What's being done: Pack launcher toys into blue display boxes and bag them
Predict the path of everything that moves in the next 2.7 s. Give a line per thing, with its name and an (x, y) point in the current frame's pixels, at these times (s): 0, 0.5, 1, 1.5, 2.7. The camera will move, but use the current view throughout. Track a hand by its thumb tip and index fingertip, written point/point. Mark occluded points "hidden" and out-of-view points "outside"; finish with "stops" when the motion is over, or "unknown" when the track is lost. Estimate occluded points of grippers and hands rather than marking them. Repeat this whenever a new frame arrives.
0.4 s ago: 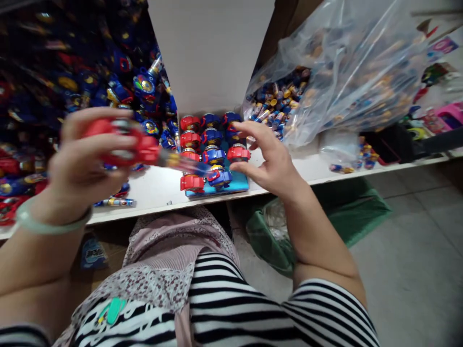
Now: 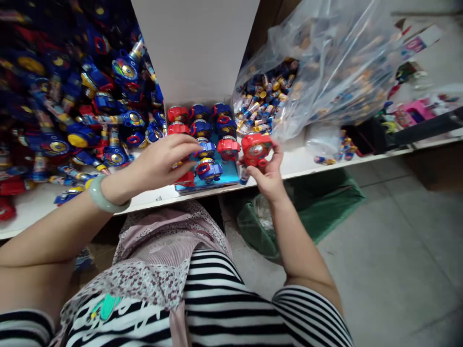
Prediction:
red launcher toy: (256, 149) (247, 165) (232, 169) stops
left hand: (198, 159)/(207, 145) (204, 176)/(213, 163) (200, 170)/(205, 152) outside/(155, 17) (172, 157)/(175, 141)
right hand: (247, 166)/(268, 136) (234, 177)/(256, 149) (233, 184)/(240, 160) outside/(248, 31) (242, 151)/(232, 132)

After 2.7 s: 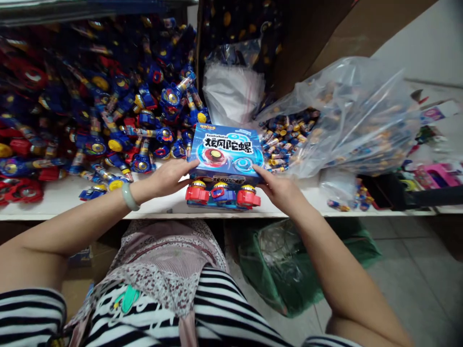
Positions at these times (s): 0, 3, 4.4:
red launcher toy: (247, 199) (201, 131) hidden
blue display box of toys: (225, 164) (217, 184) (217, 165)
left hand: (192, 175)/(199, 162) (170, 204)/(178, 180) (181, 81)/(180, 83)
right hand: (258, 182)/(252, 162) (255, 156)/(246, 165) (179, 183)/(182, 185)

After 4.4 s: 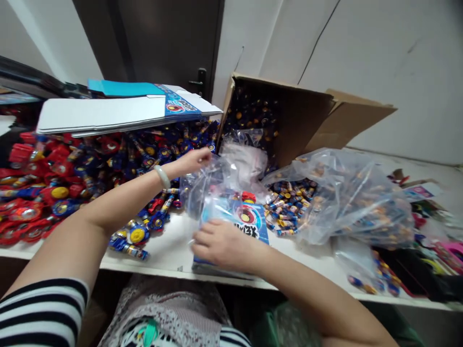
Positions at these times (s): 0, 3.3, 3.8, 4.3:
blue display box of toys: (231, 229) hidden hidden (230, 254)
clear plastic bag: (210, 185) (233, 168) (227, 177) (221, 185)
left hand: (209, 162)/(208, 163) (214, 182)/(216, 183) unknown

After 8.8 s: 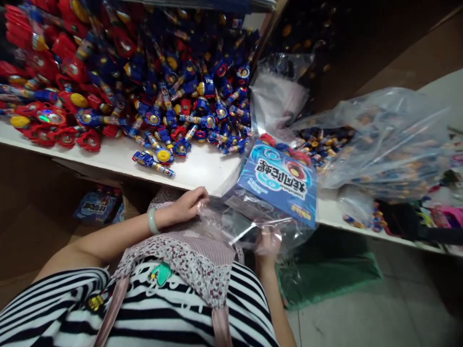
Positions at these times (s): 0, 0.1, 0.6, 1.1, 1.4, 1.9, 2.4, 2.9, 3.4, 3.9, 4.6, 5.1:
clear plastic bag: (264, 200) (263, 200) (267, 209) (269, 202) (275, 205) (264, 199) (261, 200) (262, 207) (254, 207) (256, 200) (267, 184) (273, 180)
left hand: (206, 201)/(206, 204) (202, 200)/(203, 201) (202, 197)/(202, 196) (211, 181)/(213, 185) (210, 187)/(207, 196) (198, 178)/(197, 185) (199, 185)/(201, 184) (194, 185)/(201, 180) (183, 187)/(194, 207) (195, 201)/(207, 177) (225, 172)/(223, 171) (237, 170)/(240, 165)
right hand: (264, 223)/(256, 225) (269, 226)/(261, 228) (313, 274)/(315, 278) (326, 232)/(334, 234) (206, 183)/(208, 186) unknown

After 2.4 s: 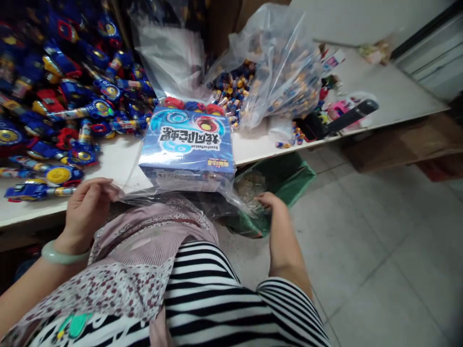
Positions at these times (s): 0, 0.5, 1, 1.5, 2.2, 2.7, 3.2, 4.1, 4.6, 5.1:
red launcher toy: (172, 103) (172, 103) (172, 103) (172, 103) (174, 97) (178, 95) (177, 92) (181, 92) outside hidden
blue display box of toys: (190, 145) (190, 145) (190, 145) (190, 145) (196, 142) (204, 137) (199, 137) (193, 135) (168, 123) hidden
clear plastic bag: (187, 164) (182, 170) (183, 174) (184, 167) (197, 146) (204, 140) (199, 140) (193, 135) (167, 123) hidden
left hand: (101, 183)/(107, 180) (91, 186)/(103, 176) (85, 195)/(123, 208) (116, 202)/(125, 169) (149, 155)/(147, 155) (165, 147)/(167, 141) (133, 141)/(139, 141) (154, 120)/(157, 102) (155, 99)/(158, 107) unknown
right hand: (254, 189)/(255, 189) (237, 214)/(242, 190) (254, 206)/(227, 212) (224, 214)/(220, 188) (214, 169)/(219, 163) (215, 136)/(207, 138) (231, 160)/(229, 158) unknown

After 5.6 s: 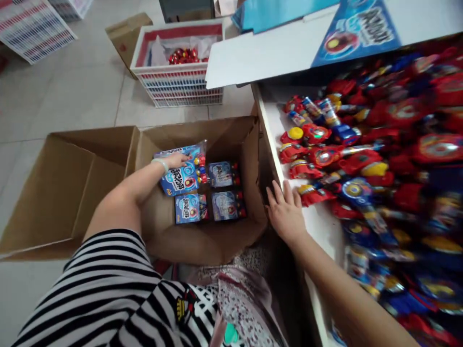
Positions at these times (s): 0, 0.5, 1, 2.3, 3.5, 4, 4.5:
blue display box of toys: (182, 170) (192, 178) (210, 176) hidden hidden hidden hidden
clear plastic bag: (184, 167) (192, 177) (210, 176) hidden hidden hidden hidden
left hand: (190, 168)/(190, 163) (197, 176)/(195, 174) (256, 174)/(253, 177) unknown
right hand: (269, 203)/(267, 187) (268, 212)/(270, 194) (258, 213)/(260, 194) unknown

